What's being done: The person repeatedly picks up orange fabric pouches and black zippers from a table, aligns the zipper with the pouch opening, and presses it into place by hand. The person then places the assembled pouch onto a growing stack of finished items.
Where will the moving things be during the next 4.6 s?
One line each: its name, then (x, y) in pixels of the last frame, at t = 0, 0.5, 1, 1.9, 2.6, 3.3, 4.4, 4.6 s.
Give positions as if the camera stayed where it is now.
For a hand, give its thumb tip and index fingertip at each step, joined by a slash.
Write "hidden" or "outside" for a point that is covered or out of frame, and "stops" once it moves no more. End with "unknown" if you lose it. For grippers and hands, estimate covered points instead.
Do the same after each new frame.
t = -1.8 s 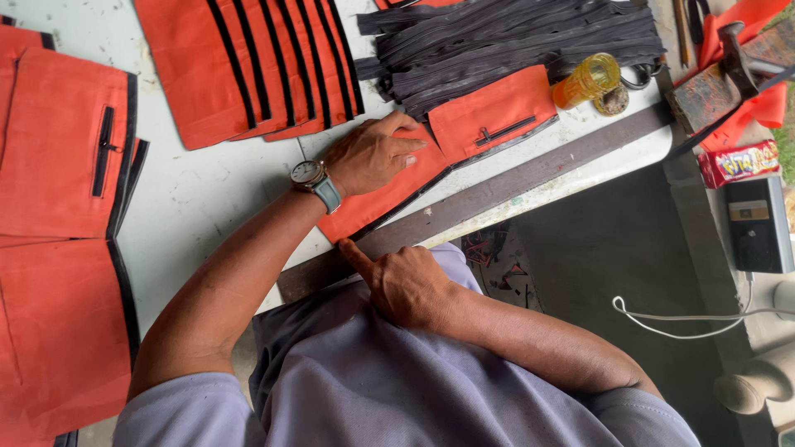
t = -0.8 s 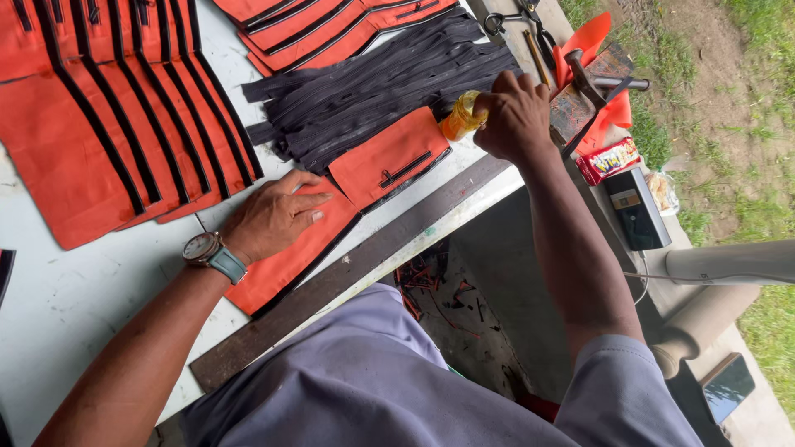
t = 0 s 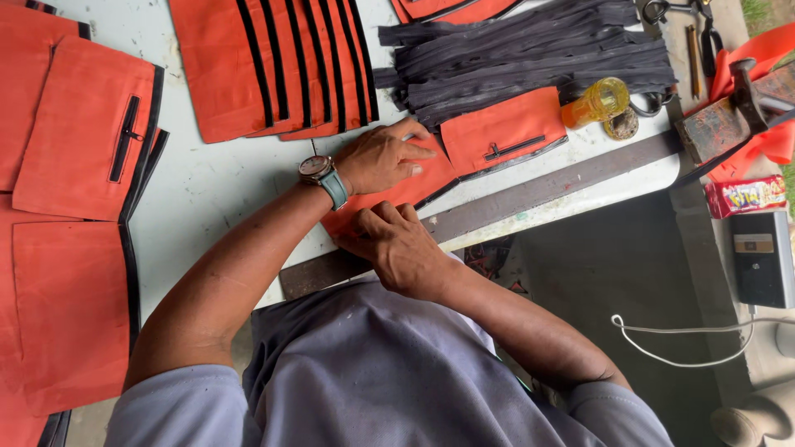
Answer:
orange zippered fabric pouch: (447, 159) (437, 170) (437, 170) (450, 163) (445, 167) hidden outside (278, 74)
left hand: (417, 171)/(431, 158) (409, 184)/(440, 168) (407, 179)/(436, 165) (469, 158)/(467, 146) (465, 156)/(469, 122) outside outside outside
right hand: (374, 258)/(334, 242) (483, 209)/(450, 176) (470, 211)/(448, 187) (569, 185)/(549, 159) (576, 184)/(570, 152) (572, 173)/(622, 125) (546, 192)/(571, 148) (544, 193)/(568, 150)

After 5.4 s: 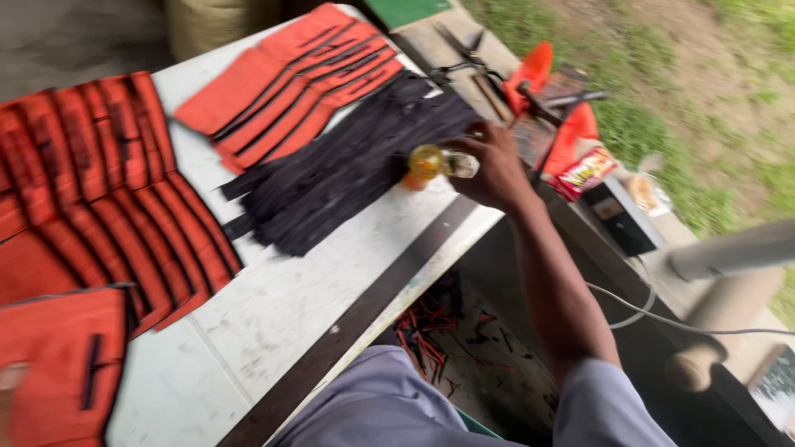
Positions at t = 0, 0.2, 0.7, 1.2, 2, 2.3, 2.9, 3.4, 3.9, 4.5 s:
orange zippered fabric pouch: (176, 349) (238, 319) (318, 287) (332, 271) (325, 279) (313, 277) (328, 260) (333, 261) (328, 265) (325, 265)
right hand: (454, 179)/(446, 146) (439, 192)/(428, 166) (465, 197)/(447, 171) (433, 258)/(425, 205) (393, 323)/(364, 260) (382, 331)/(353, 290) (453, 171)/(444, 151) (450, 164)/(443, 153) (376, 356)/(352, 277) (345, 415)/(297, 350)

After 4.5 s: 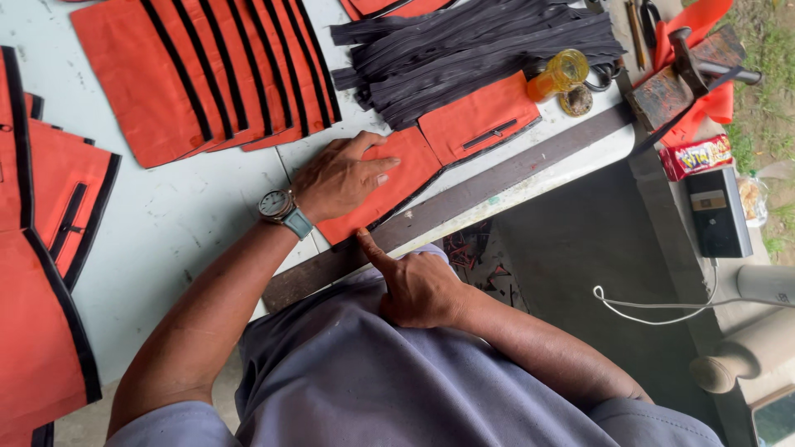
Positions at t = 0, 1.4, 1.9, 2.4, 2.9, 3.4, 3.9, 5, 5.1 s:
orange zippered fabric pouch: (430, 144) (431, 147) (425, 150) (429, 145) (433, 145) (430, 146) (429, 147) (413, 165) (416, 166)
left hand: (383, 181)/(394, 164) (373, 182)/(381, 161) (373, 175)/(382, 158) (380, 174)/(387, 157) (376, 182)/(392, 164) (376, 181)/(390, 162) (373, 183)/(389, 163) (417, 145)/(418, 126) (444, 145)/(443, 126)
right hand: (393, 294)/(365, 222) (575, 95)/(546, 77) (542, 158)/(519, 123) (374, 250)/(334, 239) (479, 191)/(445, 162) (451, 176)/(443, 162) (464, 169)/(458, 159) (579, 106)/(579, 76) (559, 144)/(547, 105)

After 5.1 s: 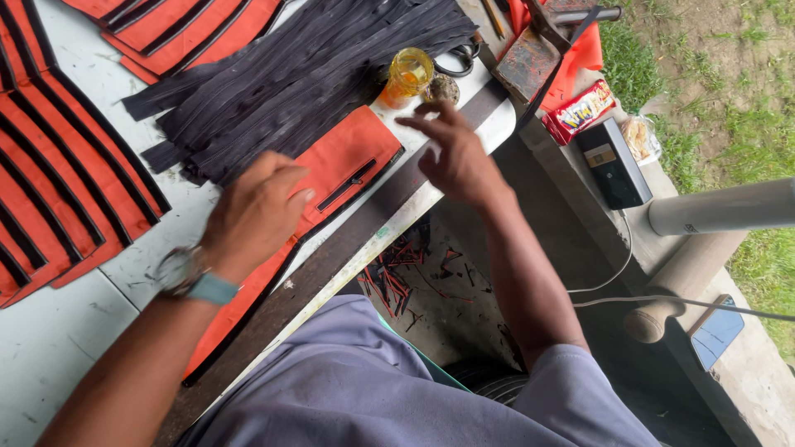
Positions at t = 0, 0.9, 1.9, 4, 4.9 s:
orange zippered fabric pouch: (283, 226) (281, 221) outside hidden hidden
orange zippered fabric pouch: outside outside outside hidden (276, 228)
left hand: (306, 194)/(300, 172) (328, 167)/(319, 153) outside unknown
right hand: (433, 151)/(405, 116) (436, 159)/(427, 124) (380, 182)/(390, 127) (418, 117)/(407, 83) (411, 215)/(400, 137)

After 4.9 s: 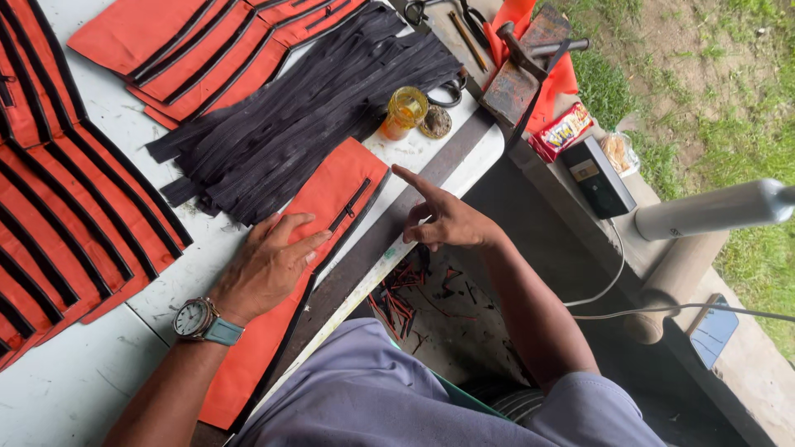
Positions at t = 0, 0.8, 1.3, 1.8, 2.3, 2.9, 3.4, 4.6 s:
orange zippered fabric pouch: (292, 255) (295, 265) (286, 262) (297, 234) (300, 231) (301, 226) (302, 226) (303, 232)
left hand: (308, 258)/(326, 235) (300, 251)/(302, 227) (254, 327)/(251, 296) (263, 305)/(262, 275) (259, 300)/(261, 269) (262, 295)/(263, 264) (258, 285)/(268, 262) (286, 253)/(296, 225)
right hand: (415, 235)/(400, 164) (386, 282)/(357, 212) (360, 319)/(320, 271) (433, 140)/(413, 108) (439, 168)/(424, 139) (361, 337)/(308, 272) (319, 391)/(256, 347) (419, 125)/(413, 110)

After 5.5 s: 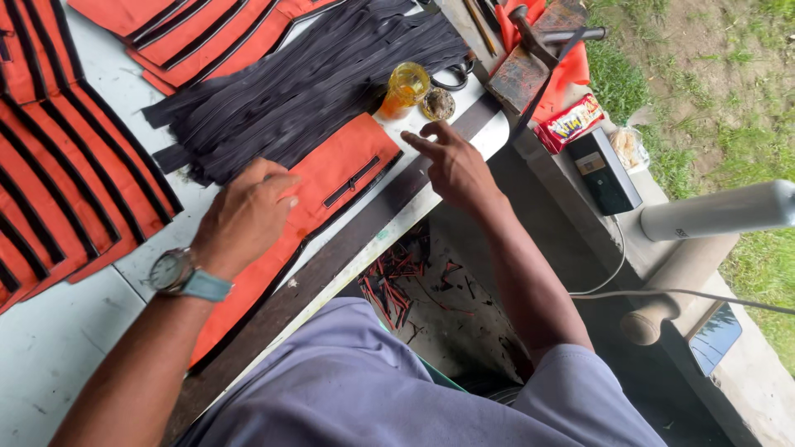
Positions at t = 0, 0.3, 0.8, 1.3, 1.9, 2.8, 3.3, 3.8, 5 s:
orange zippered fabric pouch: (288, 223) (287, 218) (288, 217) outside outside outside outside outside hidden
orange zippered fabric pouch: outside outside outside outside outside outside outside outside (295, 223)
left hand: (291, 202)/(293, 181) (318, 191)/(300, 154) (321, 182)/(309, 152) outside outside outside outside (20, 320)/outside (337, 212)/(361, 181)
right hand: (439, 162)/(403, 134) (428, 159)/(399, 144) (441, 166)/(436, 133) (436, 167)/(475, 116) (402, 174)/(421, 119) (398, 190)/(410, 145) (433, 121)/(445, 71) (414, 121)/(403, 91) (415, 211)/(404, 148)

